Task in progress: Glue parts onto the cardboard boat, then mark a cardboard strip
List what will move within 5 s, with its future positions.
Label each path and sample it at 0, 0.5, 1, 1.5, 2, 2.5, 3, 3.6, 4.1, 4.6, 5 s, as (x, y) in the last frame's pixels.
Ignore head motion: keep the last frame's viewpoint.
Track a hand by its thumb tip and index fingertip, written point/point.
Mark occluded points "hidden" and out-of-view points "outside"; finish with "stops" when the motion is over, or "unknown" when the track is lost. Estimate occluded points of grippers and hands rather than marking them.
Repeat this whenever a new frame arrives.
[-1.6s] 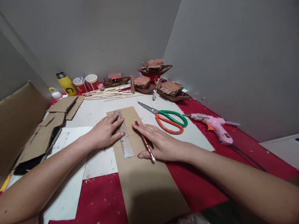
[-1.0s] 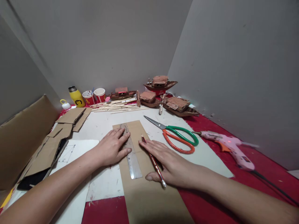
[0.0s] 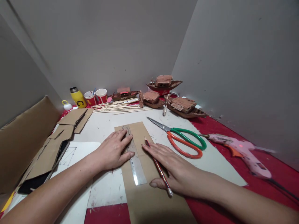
clear plastic ruler: (134, 156) (134, 155) (133, 155) (133, 153) (135, 151) (140, 140) (135, 142) (137, 136) (135, 138) stops
red pencil: (158, 166) (158, 167) (158, 166) (158, 167) (160, 163) (164, 148) (166, 147) (169, 139) (164, 144) (152, 139) (154, 137)
left hand: (133, 153)/(133, 136) (133, 154)/(132, 135) (133, 154)/(133, 135) (135, 150)/(126, 138) (127, 142)/(129, 132) (130, 144)/(123, 141) (150, 177)/(138, 149) (148, 171)/(140, 144) (148, 172)/(140, 144) (145, 175)/(139, 147) (146, 174)/(139, 146)
right hand: (153, 184)/(143, 146) (153, 183)/(143, 147) (154, 184)/(142, 147) (148, 177)/(141, 146) (147, 166)/(141, 146) (158, 143)/(149, 135) (159, 142)/(152, 133) (165, 136)/(156, 127) (158, 139)/(150, 129) (146, 139)/(137, 134) (149, 135)/(138, 133)

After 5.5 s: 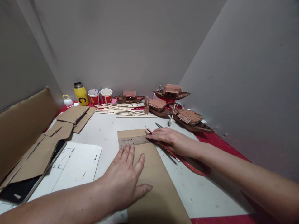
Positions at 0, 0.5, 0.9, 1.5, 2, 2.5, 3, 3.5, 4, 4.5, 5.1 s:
red pencil: (162, 144) (161, 144) (162, 145) (163, 143) (163, 143) (175, 132) (164, 122) (160, 123) stops
left hand: (153, 187)/(143, 155) (153, 188)/(143, 156) (153, 189)/(144, 156) (152, 186)/(140, 149) stops
right hand: (157, 140)/(145, 138) (157, 141)/(144, 138) (157, 141)/(145, 138) (155, 142)/(146, 136) (155, 143)/(147, 136) (161, 131)/(152, 126) (149, 125)/(152, 129) (147, 125)/(150, 130) stops

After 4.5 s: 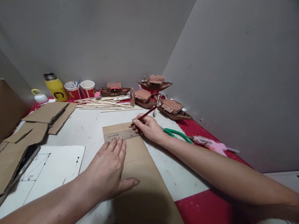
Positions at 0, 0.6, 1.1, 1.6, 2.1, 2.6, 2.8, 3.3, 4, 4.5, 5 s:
red pencil: (144, 116) (144, 115) (144, 116) (144, 114) (207, 111) (192, 144) (166, 149) (162, 135) (158, 131) stops
right hand: (132, 120)/(135, 124) (131, 121)/(135, 124) (132, 120)/(135, 124) (131, 120)/(134, 123) (185, 100)/(180, 100) (163, 138)/(152, 135) (143, 151)/(135, 148) (142, 135)/(140, 134) (139, 133)/(141, 137) stops

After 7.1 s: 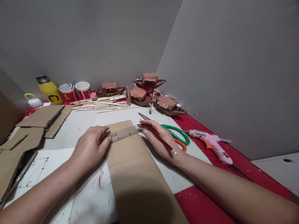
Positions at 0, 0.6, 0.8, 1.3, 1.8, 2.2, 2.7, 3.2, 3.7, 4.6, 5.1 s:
clear plastic ruler: (124, 133) (124, 133) (127, 137) (128, 130) (119, 118) (120, 117) (123, 114) (130, 132) (134, 146) (132, 150) (132, 149)
red pencil: (157, 138) (152, 140) (159, 133) (173, 127) (161, 164) (152, 182) (151, 182) (180, 144) (164, 147) (161, 150) (160, 149)
left hand: (111, 137)/(110, 130) (111, 143)/(110, 140) (114, 138)/(111, 138) (109, 129)/(108, 129) (101, 123)/(100, 121) (101, 122)/(100, 117) (108, 118)/(107, 115) (107, 133)/(106, 129) (117, 146)/(117, 144) (126, 190)/(126, 167) (125, 188)/(125, 165)
right hand: (144, 130)/(140, 122) (142, 136)/(137, 122) (147, 128)/(145, 114) (153, 119)/(150, 114) (141, 153)/(134, 148) (134, 178)/(122, 176) (133, 177)/(123, 176) (159, 132)/(151, 124) (149, 149)/(140, 137) (149, 148)/(139, 142) (149, 147)/(139, 142)

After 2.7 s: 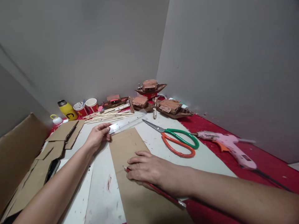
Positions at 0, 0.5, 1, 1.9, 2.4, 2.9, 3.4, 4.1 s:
clear plastic ruler: (126, 124) (130, 140) (136, 153) stops
red pencil: (153, 187) (174, 149) (165, 152) (164, 156) (163, 155) (165, 157) stops
left hand: (113, 129)/(113, 126) (112, 142)/(111, 139) (120, 153)/(121, 152) (132, 194)/(132, 172) (131, 193)/(130, 170) (127, 190)/(130, 177) (127, 190)/(129, 177) (128, 194)/(130, 169)
right hand: (137, 182)/(128, 181) (155, 138)/(146, 132) (151, 155)/(142, 144) (152, 154)/(142, 149) (153, 153)/(143, 149) stops

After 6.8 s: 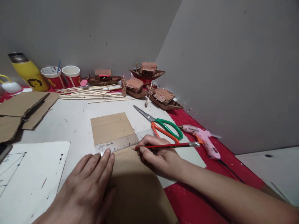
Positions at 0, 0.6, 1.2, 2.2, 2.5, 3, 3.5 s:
clear plastic ruler: (125, 142) (125, 142) (125, 142) (133, 164) stops
red pencil: (165, 146) (165, 147) (156, 145) (176, 163) (171, 163) stops
left hand: (108, 182)/(117, 158) (107, 181)/(116, 157) (109, 184)/(115, 158) (119, 210)/(121, 186) (123, 218)/(123, 192) (122, 218)/(122, 191) (124, 219)/(122, 191)
right hand: (140, 148)/(140, 152) (141, 148)/(140, 153) (146, 142)/(139, 130) (161, 158)/(148, 151) (159, 158)/(146, 151) (157, 157)/(145, 152) (156, 158)/(145, 152)

